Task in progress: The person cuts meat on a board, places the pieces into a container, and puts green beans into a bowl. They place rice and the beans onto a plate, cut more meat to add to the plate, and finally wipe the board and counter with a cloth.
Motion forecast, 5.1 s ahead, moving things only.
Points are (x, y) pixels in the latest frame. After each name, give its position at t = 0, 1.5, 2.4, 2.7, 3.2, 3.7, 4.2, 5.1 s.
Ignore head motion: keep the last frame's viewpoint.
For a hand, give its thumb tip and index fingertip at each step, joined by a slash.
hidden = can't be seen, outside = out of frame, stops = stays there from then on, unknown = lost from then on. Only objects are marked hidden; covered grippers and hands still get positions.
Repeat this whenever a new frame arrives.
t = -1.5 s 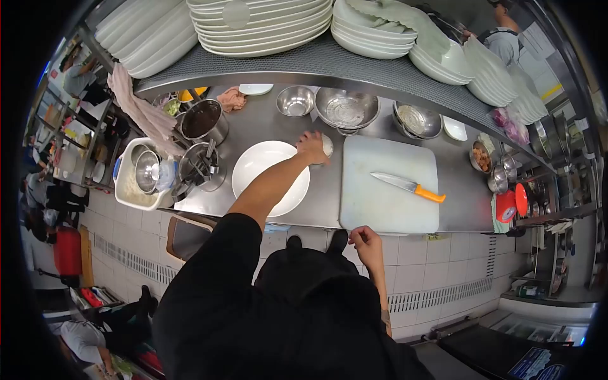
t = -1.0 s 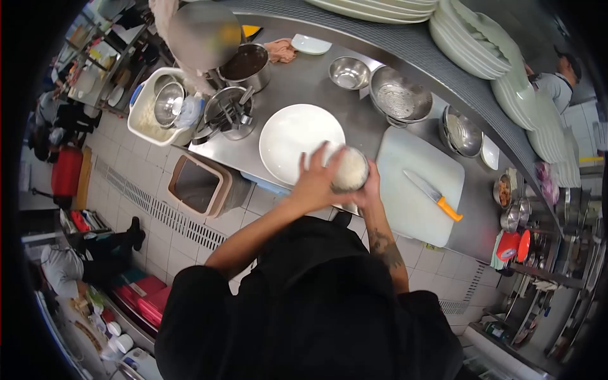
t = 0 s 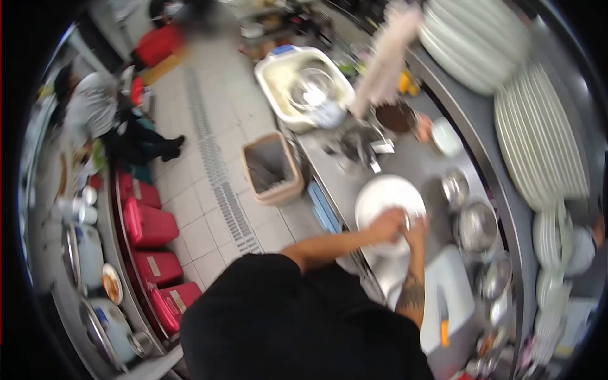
steel bowl of fried meat: (487, 342) (487, 342) (487, 342) (487, 342) (487, 342) (484, 352) outside hidden
left hand: (394, 238)/(400, 226) (410, 92)/(405, 78) (396, 175)/(396, 174) (457, 313)/(455, 311) (470, 359)/(468, 355) (484, 348)/(480, 344) outside outside
right hand: (399, 221)/(414, 214) (373, 106)/(379, 109) (412, 370)/(419, 367) outside outside outside outside unknown

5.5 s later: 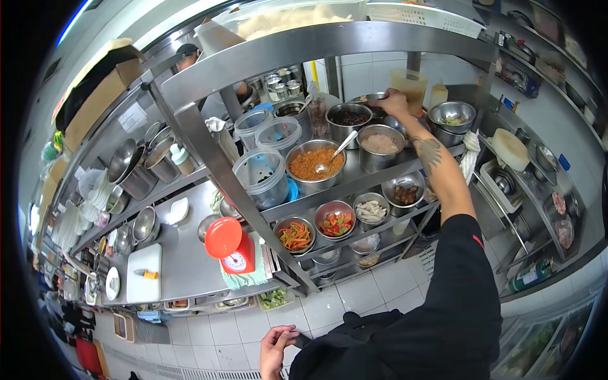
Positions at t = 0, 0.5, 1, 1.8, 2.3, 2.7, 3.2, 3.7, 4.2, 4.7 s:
pale green wiping cloth: (217, 199) (217, 199) (217, 199) (217, 201) (204, 226) (176, 267) (208, 262) (138, 300) (133, 273) (118, 335)
left hand: (285, 329)/(289, 326) (284, 331)/(285, 328) outside outside (168, 373)/(170, 373) (151, 345)/(153, 347) (148, 346)/(151, 347) (134, 324)/(136, 324) outside (159, 377)/(162, 377)
right hand: (371, 101)/(386, 97) (397, 125)/(400, 117) (220, 353)/(218, 352) (203, 194)/(208, 193) (192, 233)/(197, 230) (168, 275)/(168, 265) (192, 270)/(193, 262) (125, 294)/(125, 290) (125, 283)/(125, 277) (106, 324)/(107, 323)

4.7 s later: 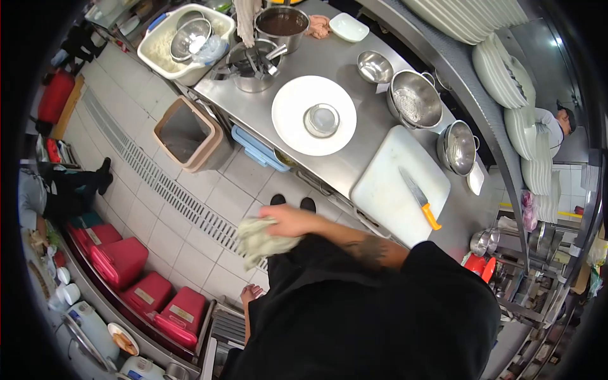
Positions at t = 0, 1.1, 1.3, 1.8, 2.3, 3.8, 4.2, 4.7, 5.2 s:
round metal rice mold: (321, 120) (321, 120) (321, 120) (321, 120) (321, 120) (321, 120) (326, 116) (285, 121) (280, 182)
pale green wiping cloth: (261, 238) (365, 151) stops
small empty steel bowl: (374, 67) (404, 138) (447, 207) (486, 246) (482, 243) stops
left hand: (249, 284)/(252, 282) (251, 192)/(251, 195) (267, 190)/(266, 193) (301, 225)/(299, 227) (312, 252)/(311, 253) (312, 230)/(307, 227) (333, 130)/(321, 98) (300, 128)/(277, 109) (256, 179)/(277, 171)
right hand: (270, 230)/(263, 217) (420, 167)/(418, 165) (452, 232)/(452, 230) (489, 248)/(492, 247) (454, 233)/(452, 231) (362, 130)/(367, 123) (324, 118)/(333, 96) (325, 105)/(332, 85) (320, 127)/(320, 99)

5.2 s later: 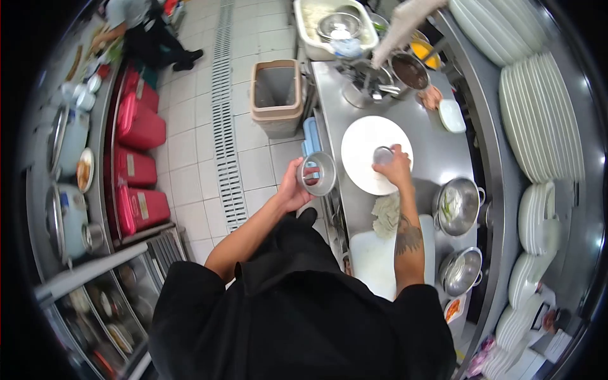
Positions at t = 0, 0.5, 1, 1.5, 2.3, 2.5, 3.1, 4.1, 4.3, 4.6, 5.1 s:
round metal rice mold: (317, 174) (210, 181) (92, 226) (73, 231) hidden hidden hidden hidden hidden hidden hidden
round metal mold disc: (383, 156) (230, 174) (100, 222) hidden hidden hidden hidden hidden hidden hidden hidden
slim metal tongs: hidden hidden hidden hidden hidden (393, 77) (462, 224) (461, 221) (465, 214) (442, 185) (404, 167)
few cooked green beans: (447, 206) (447, 206) (447, 206) (447, 206) (447, 206) (447, 206) (447, 206) (452, 208) (457, 202) (432, 189) (382, 164)
left hand: (302, 157)/(320, 167) (198, 170)/(223, 168) (104, 254)/(114, 239) (137, 242)/(144, 239) (227, 136)/(230, 138) (241, 138)/(241, 138) (267, 122)/(266, 123) (259, 128)/(258, 129) (261, 130)/(260, 130) (265, 131)/(264, 131) (256, 136)/(255, 136)
right hand: (376, 166)/(393, 146) (235, 167)/(243, 161) (98, 213)/(97, 208) (101, 206)/(101, 204) (385, 85)/(385, 86) (396, 91)/(400, 90) (464, 235)/(472, 234) (461, 236)/(466, 234) (466, 233)/(471, 229) (448, 206)/(451, 198) (421, 190)/(421, 179)

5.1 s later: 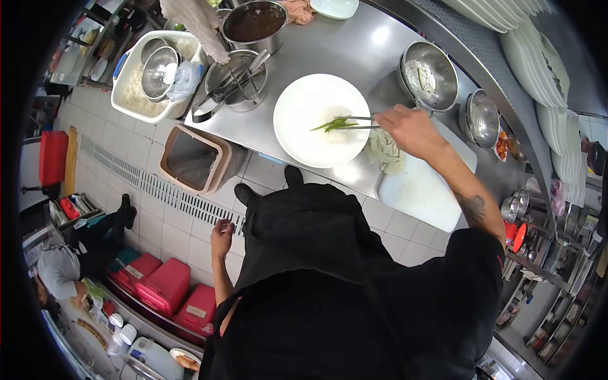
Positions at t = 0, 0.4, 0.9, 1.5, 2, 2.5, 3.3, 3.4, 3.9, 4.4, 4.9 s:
slim metal tongs: (357, 123) (360, 121) (360, 122) (426, 92) (436, 86) (431, 86) (365, 129) (366, 118) (240, 72) hidden hidden
left hand: (231, 222)/(229, 220) (232, 220)/(230, 219) (231, 220)/(230, 219) (229, 219)/(228, 218) (227, 220)/(225, 219) (229, 224)/(227, 221) (234, 226)/(231, 224) (233, 227)/(230, 225) (227, 243)/(225, 241) (231, 225)/(234, 226) (324, 262)/(319, 263)
right hand: (395, 126)/(383, 115) (397, 127)/(390, 118) (397, 126)/(391, 118) (440, 107)/(437, 96) (449, 94)/(452, 89) (449, 105)/(452, 96) (391, 140)/(389, 129) (390, 133)/(390, 119) (259, 74)/(261, 63) (474, 145)/(473, 141) (488, 143)/(487, 141)

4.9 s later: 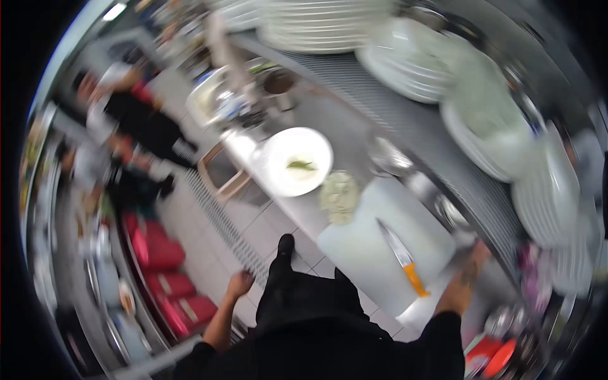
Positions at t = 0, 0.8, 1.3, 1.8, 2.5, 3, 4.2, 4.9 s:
white square dish: (489, 246) (464, 262) (219, 219) (128, 175) (128, 126) (124, 106) (98, 160) (98, 160)
left hand: (253, 273)/(250, 273) (113, 349)/(114, 353) (77, 294)/(80, 301) (153, 273)/(155, 276) (128, 167)/(130, 170) (137, 155)/(138, 157) unknown
right hand: (483, 234)/(483, 233) (444, 290)/(440, 285) (230, 237)/(231, 237) (135, 179)/(135, 180) (132, 126)/(132, 128) (129, 103)/(129, 105) unknown

